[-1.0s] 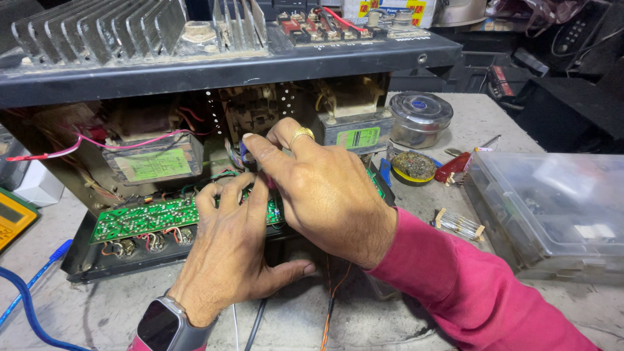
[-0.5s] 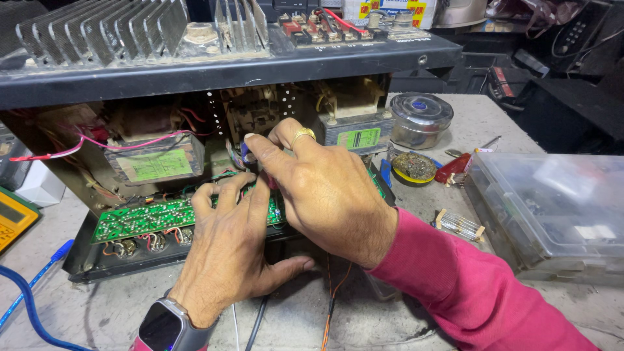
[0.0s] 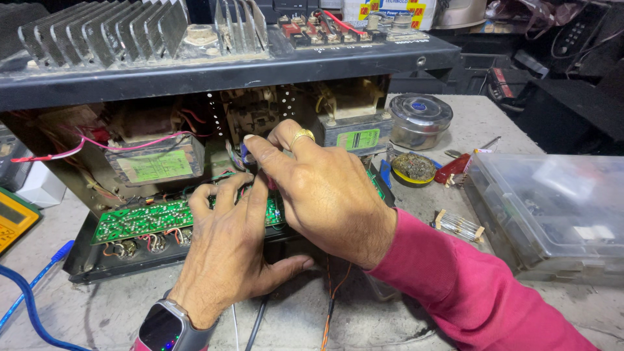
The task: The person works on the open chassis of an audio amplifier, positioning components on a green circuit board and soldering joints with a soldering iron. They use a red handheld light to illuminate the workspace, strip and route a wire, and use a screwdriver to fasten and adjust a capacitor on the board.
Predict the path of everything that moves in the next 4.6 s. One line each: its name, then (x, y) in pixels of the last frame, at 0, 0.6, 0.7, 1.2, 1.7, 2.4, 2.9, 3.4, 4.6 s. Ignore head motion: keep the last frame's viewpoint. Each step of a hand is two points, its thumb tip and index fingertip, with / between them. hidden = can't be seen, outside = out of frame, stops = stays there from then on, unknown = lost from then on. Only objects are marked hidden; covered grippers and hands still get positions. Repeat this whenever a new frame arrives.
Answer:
right hand: (271, 181)/(252, 140) (270, 181)/(252, 141) (271, 181)/(252, 142) (272, 181)/(253, 140) (273, 183)/(253, 139) (273, 185)/(252, 139) (275, 186)/(251, 138) (279, 173)/(248, 138) (270, 158)/(259, 128)

